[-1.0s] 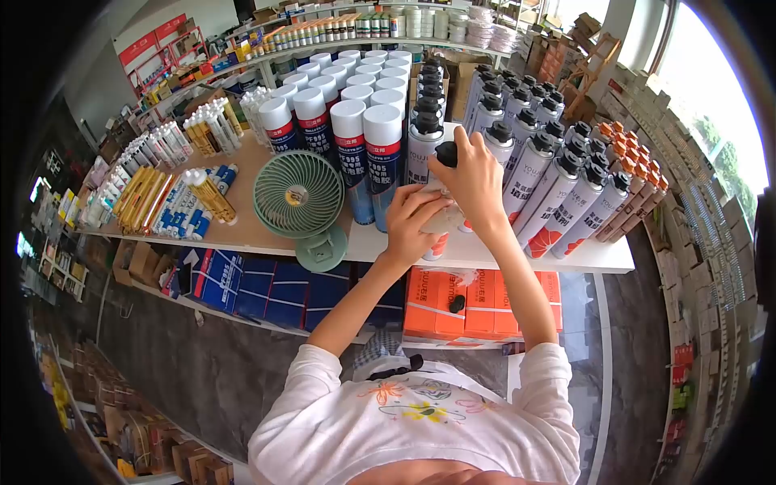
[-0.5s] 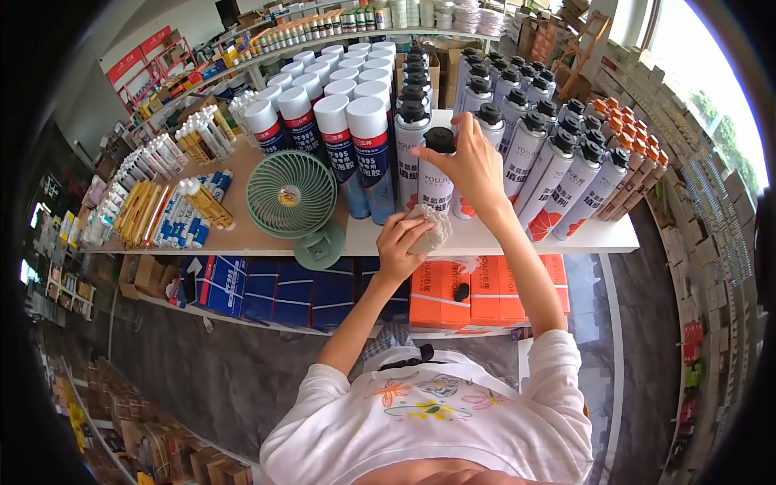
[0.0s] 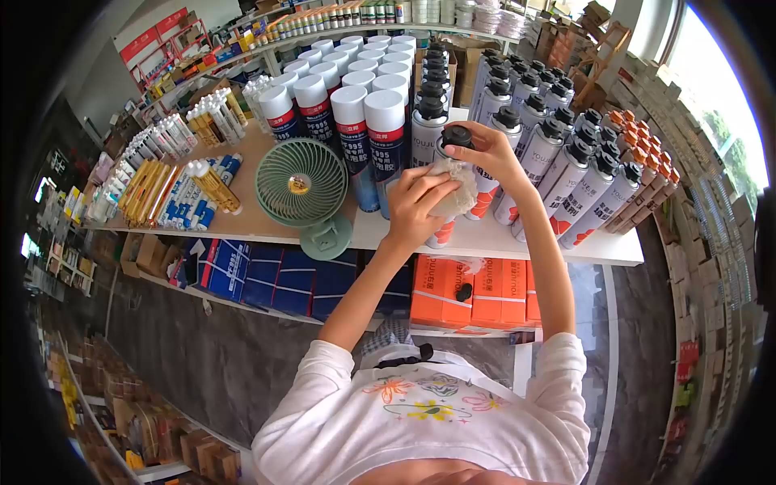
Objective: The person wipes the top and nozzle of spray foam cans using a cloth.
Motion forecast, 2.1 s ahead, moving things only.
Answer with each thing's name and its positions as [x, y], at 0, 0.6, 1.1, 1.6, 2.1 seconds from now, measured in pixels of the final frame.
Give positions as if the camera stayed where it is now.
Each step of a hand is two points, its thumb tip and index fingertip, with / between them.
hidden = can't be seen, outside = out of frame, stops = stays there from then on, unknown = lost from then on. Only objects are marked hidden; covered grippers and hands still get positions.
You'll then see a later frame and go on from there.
beige wiping cloth: [455, 192] [442, 212] [443, 214] [423, 225] [429, 228]
left hand: [447, 202]/[457, 182] [441, 223]/[456, 206] [443, 228]/[457, 209] [416, 237]/[432, 220] [428, 237]/[445, 225]
right hand: [446, 152]/[448, 129] [432, 150]/[449, 134] [431, 150]/[451, 132] [438, 155]/[453, 132] [436, 144]/[465, 129]

